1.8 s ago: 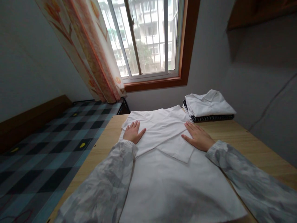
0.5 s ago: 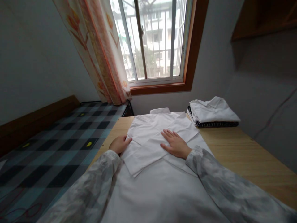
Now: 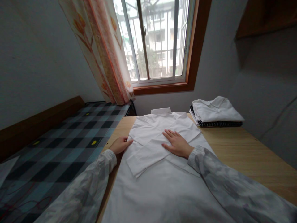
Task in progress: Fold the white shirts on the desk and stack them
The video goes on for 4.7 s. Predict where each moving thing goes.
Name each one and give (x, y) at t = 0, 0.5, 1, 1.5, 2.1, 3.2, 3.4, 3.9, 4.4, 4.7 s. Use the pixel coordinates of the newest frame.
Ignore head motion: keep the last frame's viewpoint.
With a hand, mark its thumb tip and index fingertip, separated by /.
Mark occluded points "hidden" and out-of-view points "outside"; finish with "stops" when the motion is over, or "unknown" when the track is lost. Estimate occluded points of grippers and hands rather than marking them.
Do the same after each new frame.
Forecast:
white collared shirt: (163, 160) (162, 157) (162, 158) (167, 157) (170, 160) (173, 158) (169, 152) stops
left hand: (134, 141)/(132, 144) (134, 142)/(131, 144) (138, 139)/(134, 139) (161, 136)/(154, 135) (157, 162)/(150, 156) (153, 141)/(146, 143) (147, 133)/(142, 134) (145, 156)/(138, 157) (149, 174)/(148, 171) (150, 142)/(151, 141)
right hand: (163, 145)/(163, 134) (168, 131)/(169, 124) (165, 137)/(163, 127) (165, 133)/(163, 128) (162, 129)/(162, 125) (177, 141)/(175, 132) (170, 135)/(170, 127) (166, 132)/(166, 128) (160, 136)/(158, 138) (161, 137)/(158, 136)

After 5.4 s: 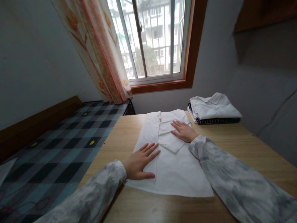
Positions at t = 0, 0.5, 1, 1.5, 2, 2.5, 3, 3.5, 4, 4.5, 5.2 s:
white collared shirt: (171, 152) (171, 152) (173, 154) (174, 153) (172, 154) (169, 155) (169, 151) (167, 147) (165, 148) (162, 147) (158, 148)
left hand: (154, 180)/(162, 152) (157, 132)/(155, 124) (157, 137)/(156, 128) (158, 140)/(156, 132) (165, 137)/(164, 132) (169, 133)/(165, 134) (168, 127)/(165, 126) (167, 124)/(162, 128) (166, 132)/(165, 134) (160, 129)/(158, 133) (161, 138)/(156, 138)
right hand: (171, 132)/(170, 124) (175, 132)/(173, 124) (182, 124)/(186, 118) (182, 121)/(182, 119) (175, 122)/(175, 120) (172, 126)/(169, 123) (176, 132)/(172, 128) (175, 135)/(174, 135) (174, 138)/(171, 136) (170, 148)/(164, 136) (167, 150)/(163, 137)

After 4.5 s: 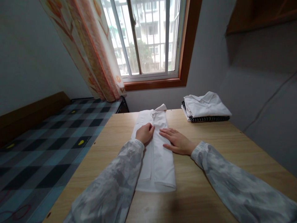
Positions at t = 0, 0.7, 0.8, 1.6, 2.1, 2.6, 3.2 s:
white collared shirt: (155, 146) (152, 147) (151, 146) (148, 145) (139, 137) (140, 132) (148, 136)
left hand: (154, 127)/(152, 131) (155, 137)/(150, 136) (153, 135)/(149, 136) (153, 155)/(152, 140) (122, 149)/(138, 138) (123, 136)/(126, 136) (152, 135)/(148, 135)
right hand: (164, 146)/(158, 134) (160, 149)/(157, 135) (160, 150)/(157, 135) (165, 124)/(162, 125) (158, 140)/(159, 142) (177, 131)/(180, 131) (186, 131)/(188, 135)

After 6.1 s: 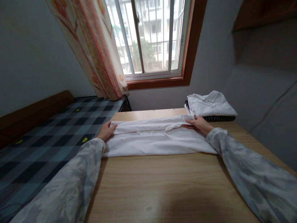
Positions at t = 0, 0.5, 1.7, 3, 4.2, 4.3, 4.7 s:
left hand: (118, 125)/(116, 125) (117, 128)/(114, 130) (125, 137)/(120, 137) (155, 145)/(157, 131) unknown
right hand: (184, 122)/(186, 118) (184, 122)/(188, 122) (186, 137)/(189, 140) (189, 131)/(187, 123) (200, 124)/(197, 123) (198, 126)/(196, 126) (200, 129)/(200, 130)

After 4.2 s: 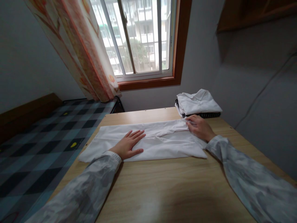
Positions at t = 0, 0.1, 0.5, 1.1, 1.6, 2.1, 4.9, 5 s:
white collared shirt: (148, 141) (148, 141) (147, 141) (145, 139) (146, 140) (146, 140) (160, 137) (162, 136)
right hand: (189, 123)/(186, 122) (187, 125)/(186, 125) (189, 128)/(189, 129) (188, 136)/(189, 136) (177, 148)/(169, 136) (186, 151)/(181, 135) (149, 122)/(150, 122) (153, 122)/(153, 122)

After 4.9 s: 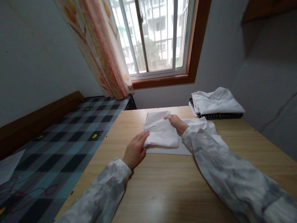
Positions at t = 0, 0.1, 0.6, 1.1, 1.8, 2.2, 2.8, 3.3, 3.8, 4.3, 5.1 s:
white collared shirt: (173, 133) (174, 133) (176, 136) (174, 139) (173, 139) (175, 138) (173, 138) (172, 135) (169, 136) (167, 138) (173, 141)
left hand: (144, 147)/(151, 133) (141, 148)/(152, 134) (140, 145)/(149, 133) (143, 138)/(148, 135) (144, 131)/(141, 137) (141, 132)/(140, 137) (143, 130)/(139, 137) (140, 125)/(135, 132) (163, 143)/(166, 132) (154, 130)/(158, 124) (151, 138)/(158, 135)
right hand: (162, 118)/(162, 119) (166, 119)/(166, 118) (167, 116)/(170, 118) (163, 121)/(166, 123) (149, 119)/(151, 122) (150, 140)/(146, 128) (164, 137)/(164, 123) (192, 140)/(188, 129) (190, 142)/(189, 134) (183, 131)/(181, 136) (193, 136)/(182, 130)

